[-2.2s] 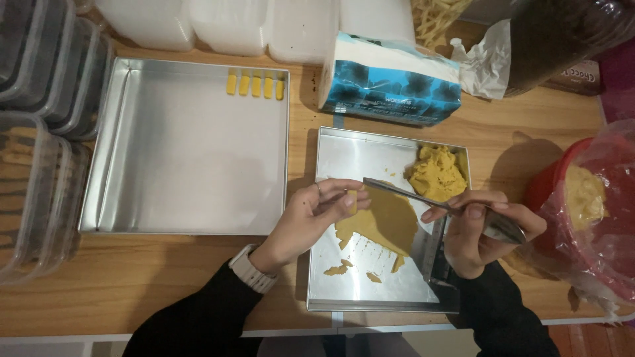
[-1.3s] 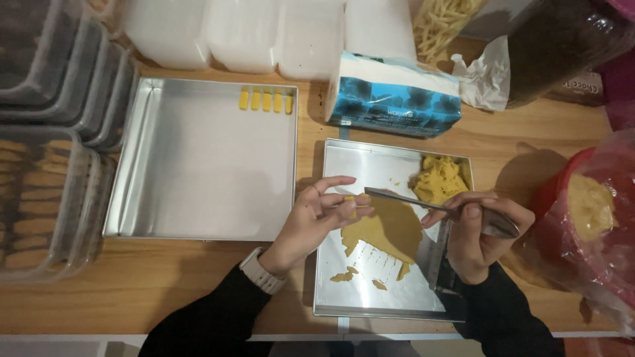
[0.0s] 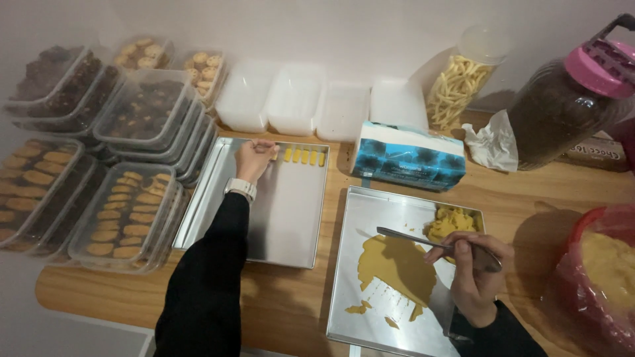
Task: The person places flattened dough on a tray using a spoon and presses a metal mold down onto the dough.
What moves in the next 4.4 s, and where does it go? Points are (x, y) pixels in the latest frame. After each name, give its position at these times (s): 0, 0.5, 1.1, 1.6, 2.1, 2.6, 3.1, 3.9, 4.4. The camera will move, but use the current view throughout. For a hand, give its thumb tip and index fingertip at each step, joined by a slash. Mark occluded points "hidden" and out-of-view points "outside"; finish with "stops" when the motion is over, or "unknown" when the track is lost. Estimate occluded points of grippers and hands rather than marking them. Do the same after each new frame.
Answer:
metal spoon: (443, 247) (442, 246) (442, 245) (442, 246) (442, 245) (442, 244) (439, 242) (441, 240) (468, 228)
left hand: (278, 146)/(273, 148) (280, 148)/(273, 151) (278, 151)/(273, 151) (282, 151)/(274, 153) (281, 151)/(273, 154) (283, 152)/(273, 154) (284, 153)/(274, 153) (280, 153)/(272, 155) (298, 153)/(289, 146)
right hand: (462, 246)/(471, 238) (461, 245)/(471, 239) (461, 245)/(469, 238) (460, 245)/(469, 238) (460, 243)/(469, 238) (459, 241)/(473, 234) (458, 240)/(471, 234) (461, 239)/(474, 233) (498, 224)/(512, 214)

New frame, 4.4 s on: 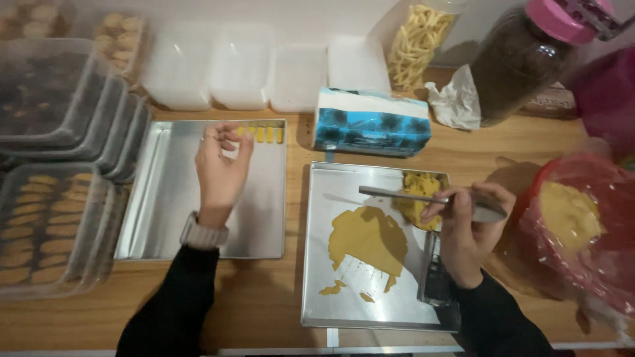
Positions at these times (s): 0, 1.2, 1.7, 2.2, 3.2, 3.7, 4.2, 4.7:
metal spoon: (437, 200) (330, 203) (325, 202) (321, 201) (314, 198) stops
rectangular metal dough mold: (435, 268) (435, 268) (435, 268) (434, 276) (345, 270) (347, 267) (350, 264) (391, 255)
left hand: (247, 136)/(234, 128) (327, 216)/(339, 221) (319, 215)/(334, 220) (317, 213)/(333, 218) (310, 206)/(329, 217) stops
right hand: (466, 194)/(480, 182) (453, 192)/(451, 184) (438, 267)/(465, 246) (448, 278)/(457, 259) (357, 278)/(353, 265) (354, 278)/(352, 263) (360, 275)/(357, 262) (410, 267)/(408, 249)

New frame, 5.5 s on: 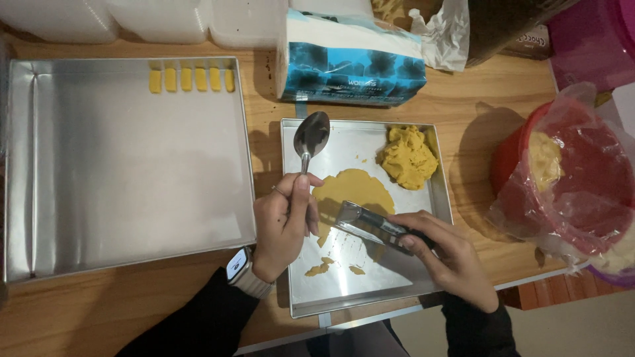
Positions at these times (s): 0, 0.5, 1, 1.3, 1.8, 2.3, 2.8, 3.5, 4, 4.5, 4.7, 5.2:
rectangular metal dough mold: (379, 228) (368, 226) stops
right hand: (404, 241)/(390, 219) (393, 229)/(373, 215) stops

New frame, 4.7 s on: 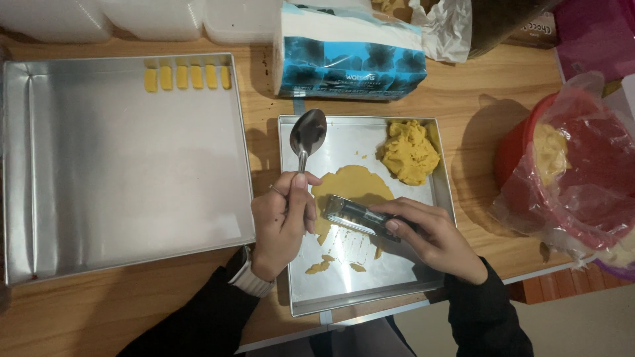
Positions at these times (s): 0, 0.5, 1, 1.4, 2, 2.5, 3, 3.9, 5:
right hand: (390, 225)/(371, 210) (388, 223)/(370, 209) (388, 223)/(368, 208) (389, 224)/(370, 210) (389, 223)/(369, 210) (385, 222)/(366, 210) (381, 222)/(363, 218) (380, 217)/(372, 185) (314, 173)/(314, 158)

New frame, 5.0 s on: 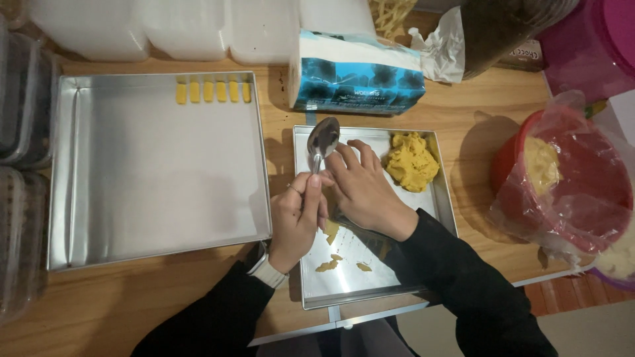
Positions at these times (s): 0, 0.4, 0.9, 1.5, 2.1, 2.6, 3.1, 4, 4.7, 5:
right hand: (327, 178)/(326, 165) (325, 179)/(321, 149) (327, 180)/(328, 164) (321, 177)/(324, 157) (323, 173)/(323, 157) (322, 179)/(323, 162) (321, 181)/(323, 165) (346, 167)/(343, 158) (357, 207)/(361, 216) (356, 206)/(361, 217)

